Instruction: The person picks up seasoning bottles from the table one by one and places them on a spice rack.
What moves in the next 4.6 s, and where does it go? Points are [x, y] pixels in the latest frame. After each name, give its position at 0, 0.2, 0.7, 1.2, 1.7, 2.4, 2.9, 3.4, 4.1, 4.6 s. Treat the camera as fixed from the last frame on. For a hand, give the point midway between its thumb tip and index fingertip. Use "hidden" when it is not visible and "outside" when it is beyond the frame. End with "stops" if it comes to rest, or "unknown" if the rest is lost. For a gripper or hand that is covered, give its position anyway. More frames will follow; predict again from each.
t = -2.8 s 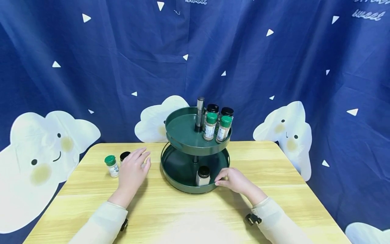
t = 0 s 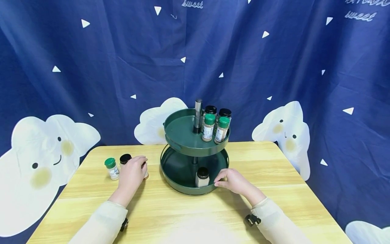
small green-capped seasoning bottle: [146, 171] [146, 172] [147, 175] [147, 177] [148, 179] [152, 179] [155, 179] hidden hidden hidden
left hand: [145, 162] [146, 162] [147, 164] [147, 166] [149, 166] [153, 167] [156, 167] [162, 166] [173, 166] [181, 166]

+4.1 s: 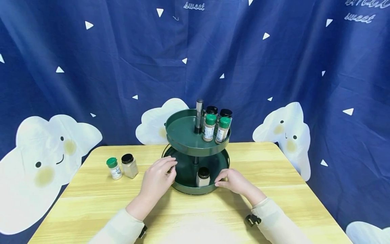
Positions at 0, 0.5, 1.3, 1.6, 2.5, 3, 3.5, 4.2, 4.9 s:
left hand: [174, 166] [182, 165] [190, 167] [192, 169] [195, 173] [196, 175] stops

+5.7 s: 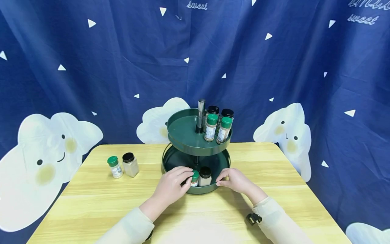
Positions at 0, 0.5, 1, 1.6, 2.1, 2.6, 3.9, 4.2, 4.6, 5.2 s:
left hand: [191, 177] [184, 175] [177, 171] [165, 167] [152, 161] [143, 159] [134, 158] stops

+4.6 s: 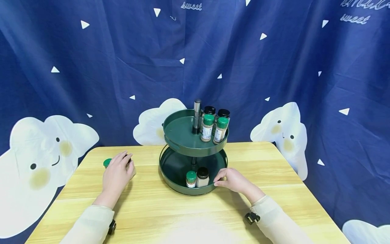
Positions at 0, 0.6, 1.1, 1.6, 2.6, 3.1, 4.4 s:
square black-capped seasoning jar: [129, 165] [130, 166] [130, 168] [130, 168] [132, 173] [135, 175] [142, 176]
left hand: [129, 159] [129, 159] [129, 159] [129, 160] [130, 163] [132, 166] [141, 166]

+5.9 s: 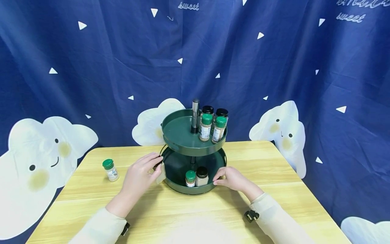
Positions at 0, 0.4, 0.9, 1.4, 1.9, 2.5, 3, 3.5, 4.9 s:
square black-capped seasoning jar: [159, 172] [165, 172] [170, 171] [174, 171] [178, 172] [180, 175] stops
left hand: [159, 161] [164, 161] [170, 161] [175, 161] [179, 162] [182, 168] [182, 170] [183, 172] [184, 173]

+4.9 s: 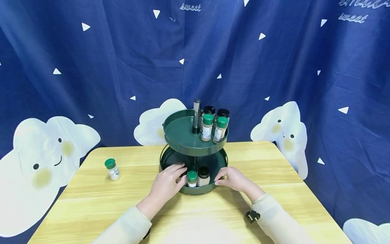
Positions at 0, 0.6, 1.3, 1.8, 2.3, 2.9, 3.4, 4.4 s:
left hand: [185, 173] [184, 174] [179, 173] [174, 172] [165, 168] [151, 164] [142, 160] [126, 158]

